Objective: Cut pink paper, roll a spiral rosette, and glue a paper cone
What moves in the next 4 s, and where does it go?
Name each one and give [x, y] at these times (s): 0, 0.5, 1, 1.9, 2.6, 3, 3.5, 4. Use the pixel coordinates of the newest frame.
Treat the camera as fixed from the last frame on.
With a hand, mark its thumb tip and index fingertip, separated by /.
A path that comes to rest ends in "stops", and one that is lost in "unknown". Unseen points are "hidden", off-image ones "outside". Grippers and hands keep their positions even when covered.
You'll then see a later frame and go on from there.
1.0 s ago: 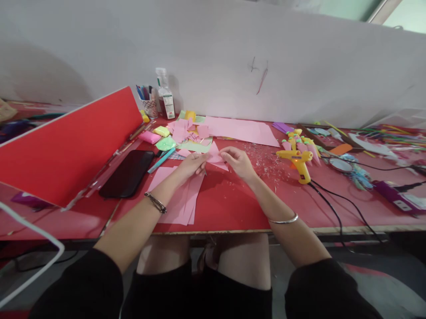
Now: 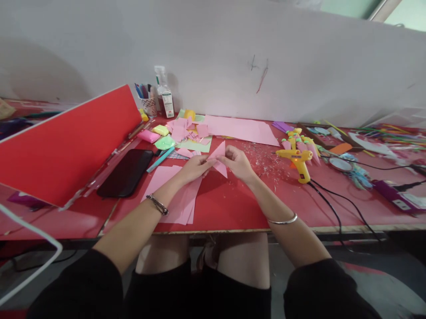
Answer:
small pink folded paper triangle: [219, 159] [218, 157] [217, 159] [216, 155] [216, 154] stops
right hand: [215, 156]/[223, 158] [217, 153]/[219, 151] [214, 157]/[218, 168] [218, 153]/[223, 160] [219, 154]/[226, 159] [216, 154]/[219, 161] [219, 153]/[221, 165] [216, 155]/[218, 167]

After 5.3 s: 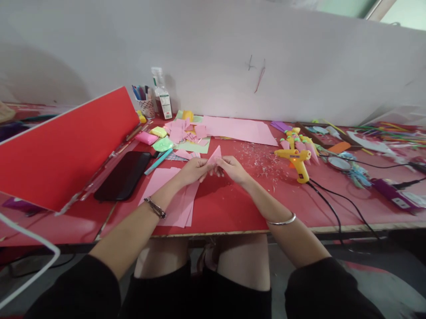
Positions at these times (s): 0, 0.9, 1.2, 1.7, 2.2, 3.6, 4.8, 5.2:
small pink folded paper triangle: [215, 157] [216, 164] [214, 164] [209, 165] [209, 161] [218, 158] stops
left hand: [220, 164]/[210, 176] [219, 169]/[207, 176] [216, 159]/[203, 170] [217, 159]/[208, 180] [214, 156]/[204, 173] [167, 214]/[162, 183] [171, 216]/[166, 190] [168, 208]/[164, 187]
right hand: [212, 157]/[213, 173] [216, 152]/[219, 166] [217, 152]/[218, 168] [213, 154]/[216, 169] [212, 156]/[220, 170] [226, 151]/[226, 149] [223, 156]/[220, 156] [221, 158]/[218, 159]

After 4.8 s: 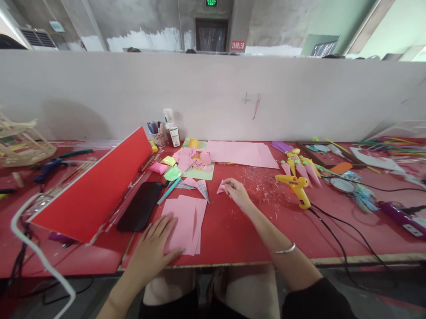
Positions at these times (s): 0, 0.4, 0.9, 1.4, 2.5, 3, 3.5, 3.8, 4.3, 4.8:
pink paper sheet: [177, 223] [177, 223] [179, 222] [179, 222] [239, 226] [243, 226] [242, 227] [239, 223] [237, 221] [235, 221]
left hand: [181, 245]/[176, 219] [178, 237]/[174, 216] [172, 237]/[173, 220] [161, 234]/[167, 219] [229, 240]/[230, 211] [228, 240]/[229, 210] [228, 243]/[231, 211] [231, 241]/[231, 210] [229, 238]/[230, 209] [230, 237]/[230, 208]
right hand: [225, 185]/[223, 186] [223, 188]/[221, 188] [221, 193]/[216, 192] [206, 218]/[192, 206] [260, 237]/[248, 239] [264, 235]/[250, 238] [256, 234]/[249, 239] [239, 224]/[244, 229] [236, 216]/[238, 221] [234, 212]/[237, 218]

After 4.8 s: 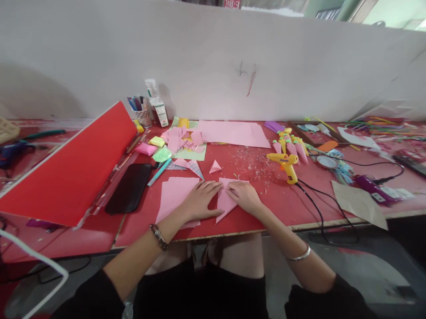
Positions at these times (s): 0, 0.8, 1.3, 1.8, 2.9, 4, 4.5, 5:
brown paper sheet: [358, 204] [358, 204] [358, 204] [358, 204] [374, 211] hidden [327, 166] [326, 166]
left hand: [222, 213]/[223, 187] [223, 215]/[223, 186] [223, 217]/[222, 186] [221, 219]/[223, 194] [220, 220]/[227, 206] stops
right hand: [226, 190]/[229, 195] [225, 189]/[229, 194] [224, 189]/[228, 194] [224, 189]/[230, 195] [340, 190]/[354, 193] unknown

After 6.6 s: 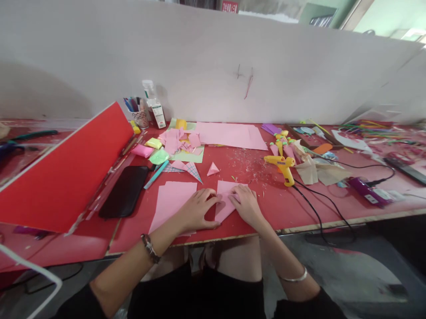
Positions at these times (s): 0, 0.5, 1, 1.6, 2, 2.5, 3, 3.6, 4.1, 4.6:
pink paper sheet: [227, 198] [227, 199] [227, 199] [229, 197] [229, 198] [230, 198] [229, 198] [227, 209] [224, 220] [222, 216]
left hand: [219, 225]/[223, 201] [218, 227]/[223, 210] [216, 228]/[225, 209] [215, 228]/[223, 205] [215, 229]/[225, 207] [214, 229]/[224, 207] [223, 237]/[229, 207] [228, 244]/[230, 221] [205, 233]/[217, 227] [207, 232]/[213, 227]
right hand: [230, 195]/[230, 198] [228, 193]/[228, 196] [228, 194]/[228, 197] [225, 230]/[215, 225] [242, 216]/[233, 210] [257, 199]/[249, 193] [232, 221]/[229, 205] [232, 238]/[226, 227] [235, 232]/[223, 225] [233, 229]/[224, 228]

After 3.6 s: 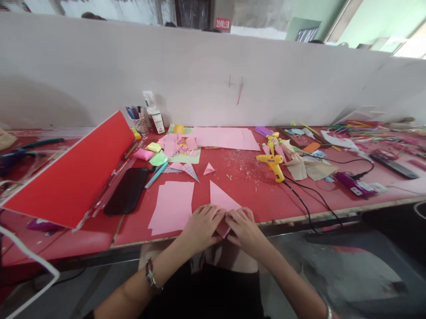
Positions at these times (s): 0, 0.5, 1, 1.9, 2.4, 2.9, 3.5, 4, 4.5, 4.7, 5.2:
pink paper sheet: [222, 204] [220, 213] [218, 210] [216, 207] [216, 207] [216, 206] [214, 206] [215, 206] [216, 207] [216, 207] [216, 197]
left hand: [224, 235]/[226, 214] [202, 225]/[213, 220] [205, 225]/[210, 220] [202, 212]/[198, 213] [195, 212]/[207, 204] [200, 222]/[212, 219] [183, 223]/[200, 221] [183, 225]/[199, 220] [181, 226]/[199, 221] [185, 228]/[200, 221] [194, 214]/[203, 207]
right hand: [227, 230]/[221, 220] [230, 224]/[219, 218] [228, 221]/[220, 221] [223, 211]/[229, 217] [222, 211]/[229, 218] [222, 211]/[229, 218] [224, 213]/[217, 203] [217, 227]/[211, 218] [242, 221]/[236, 216] [232, 213]/[225, 200] [227, 202]/[217, 203]

